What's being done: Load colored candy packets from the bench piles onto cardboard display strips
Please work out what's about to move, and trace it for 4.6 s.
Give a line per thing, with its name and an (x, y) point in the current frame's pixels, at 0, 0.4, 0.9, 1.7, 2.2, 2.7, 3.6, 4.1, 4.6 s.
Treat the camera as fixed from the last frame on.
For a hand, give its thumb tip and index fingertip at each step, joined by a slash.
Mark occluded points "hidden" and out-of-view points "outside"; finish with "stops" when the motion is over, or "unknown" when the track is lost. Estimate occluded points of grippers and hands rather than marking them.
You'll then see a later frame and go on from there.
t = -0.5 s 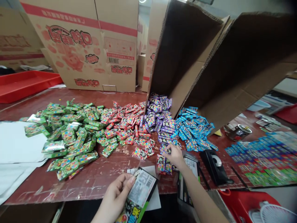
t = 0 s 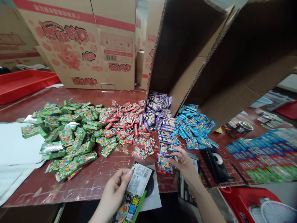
black and green display strip: (135, 193) (147, 203) (142, 210) (125, 206) (124, 206) (123, 212) outside (81, 217) (119, 218)
purple candy packet: (171, 156) (161, 162) (164, 172) hidden hidden hidden hidden hidden hidden
red candy packet: (139, 153) (139, 153) (139, 153) (139, 155) (140, 151) (136, 177) hidden hidden hidden
green candy packet: (85, 159) (85, 159) (85, 159) (85, 159) (85, 159) (85, 159) (85, 159) (123, 154) (130, 165)
left hand: (133, 173)/(134, 177) (145, 181)/(146, 187) (141, 185)/(143, 191) (119, 185)/(123, 180) (120, 183)/(124, 179) (123, 189)/(127, 182) (51, 216)/(62, 209) (69, 198)/(76, 193) (111, 196)/(116, 192)
right hand: (170, 159)/(174, 148) (162, 159)/(162, 154) (154, 167)/(156, 162) (146, 157)/(146, 144) (148, 156)/(140, 148) (128, 171)/(130, 170) (76, 173)/(81, 168) (119, 155)/(111, 157) (120, 171)/(119, 160)

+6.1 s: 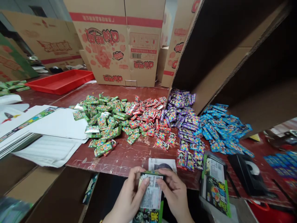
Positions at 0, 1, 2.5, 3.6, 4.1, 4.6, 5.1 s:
black and green display strip: (149, 201) (150, 201) (146, 196) (146, 202) (147, 202) (156, 172) (154, 197)
left hand: (146, 180)/(146, 172) (152, 174)/(151, 172) (148, 166)/(147, 166) (152, 173)/(147, 169) (152, 174)/(147, 171) (122, 179)/(140, 165) (148, 185)/(138, 168)
right hand: (160, 179)/(159, 174) (159, 176)/(158, 176) (153, 155)/(153, 146) (150, 165)/(154, 149) (150, 169)/(150, 157) (167, 155)/(170, 143) (162, 176)/(166, 155)

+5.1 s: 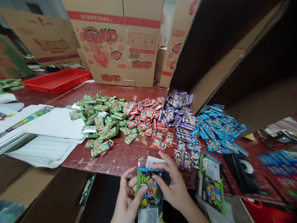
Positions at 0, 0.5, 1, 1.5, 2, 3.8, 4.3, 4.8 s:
black and green display strip: (150, 197) (152, 201) (153, 204) (156, 202) (155, 202) hidden hidden (217, 205)
left hand: (145, 185)/(136, 168) (147, 174)/(146, 172) (152, 178)/(153, 174) (155, 170)/(157, 171) (160, 179)/(155, 176) unknown
right hand: (159, 176)/(163, 155) (164, 178)/(167, 168) (163, 177)/(168, 163) (164, 173)/(165, 159) (163, 171)/(165, 161) (193, 173)/(186, 166) outside (235, 152)/(235, 151)

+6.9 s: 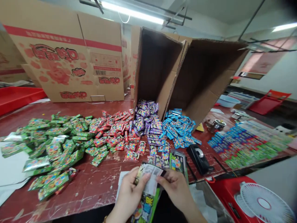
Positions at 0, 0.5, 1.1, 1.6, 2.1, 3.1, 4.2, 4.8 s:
black and green display strip: (148, 195) (141, 178) hidden hidden (123, 187) (126, 212) (120, 192) (122, 205)
blue candy packet: hidden hidden hidden (176, 139) (163, 154) (140, 178) hidden hidden
purple candy packet: hidden hidden hidden hidden hidden hidden (152, 139) (132, 162)
left hand: (150, 175)/(151, 176) (143, 167)/(140, 165) unknown
right hand: (156, 177)/(159, 185) (148, 182)/(150, 166) (155, 155)/(153, 152) (176, 140)/(177, 138) (165, 154)/(165, 151) (141, 176)/(136, 167) (151, 135)/(150, 132) (133, 159)/(131, 150)

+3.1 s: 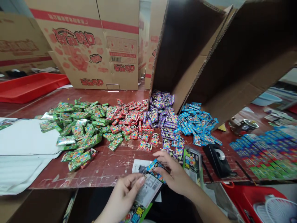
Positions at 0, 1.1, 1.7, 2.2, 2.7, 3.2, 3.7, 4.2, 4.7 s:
black and green display strip: (143, 199) (137, 180) (139, 193) (144, 194) (136, 195) (117, 195) (109, 198) (116, 200) (120, 205)
purple candy packet: hidden (167, 132) (149, 153) (146, 167) hidden hidden hidden hidden hidden
red candy packet: (145, 146) (145, 146) (145, 146) (145, 146) (145, 146) (145, 148) (145, 151) (145, 151) (123, 154)
left hand: (146, 178)/(149, 184) (135, 167)/(133, 157) (140, 179)/(133, 166) (143, 180)/(138, 168) (137, 176)/(134, 173) (117, 176)/(111, 173) (107, 175)/(102, 173) (114, 177)/(110, 173) (120, 181)/(116, 175)
right hand: (157, 168)/(153, 159) (166, 128)/(165, 124) (149, 151)/(147, 140) (149, 165)/(146, 166) (144, 170)/(145, 173) (129, 150)/(129, 146) (144, 156)/(148, 149) (149, 150)/(149, 147) (126, 154)/(125, 150)

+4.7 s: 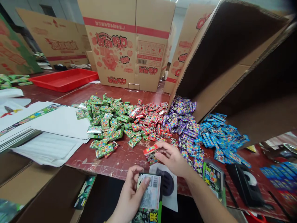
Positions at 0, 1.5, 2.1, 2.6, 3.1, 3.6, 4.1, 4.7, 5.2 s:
black and green display strip: (148, 201) (148, 192) (158, 206) (157, 207) (159, 210) (163, 208) (148, 194) (130, 159) (130, 159)
green candy packet: (135, 141) (166, 146) (160, 170) hidden hidden hidden hidden hidden hidden
white paper sheet: (168, 195) (168, 195) (168, 195) (168, 195) (168, 195) (168, 195) (168, 195) (165, 186) (165, 183)
dark round slotted plastic plate: (166, 183) (166, 183) (166, 183) (166, 183) (166, 183) (166, 183) (166, 183) (170, 166) (165, 154)
left hand: (147, 178)/(142, 171) (150, 173)/(146, 170) (161, 182)/(150, 163) (158, 181)/(154, 172) (158, 182)/(156, 177) (165, 177)/(164, 180) (146, 160)/(144, 159) (160, 178)/(161, 161) (157, 170)/(156, 167)
right hand: (156, 154)/(153, 150) (168, 140)/(158, 140) (163, 168)/(160, 163) (168, 185)/(166, 174) (167, 181)/(166, 176) (171, 181)/(168, 180) (175, 184)/(175, 171) (168, 169)/(168, 158) (167, 165)/(167, 156)

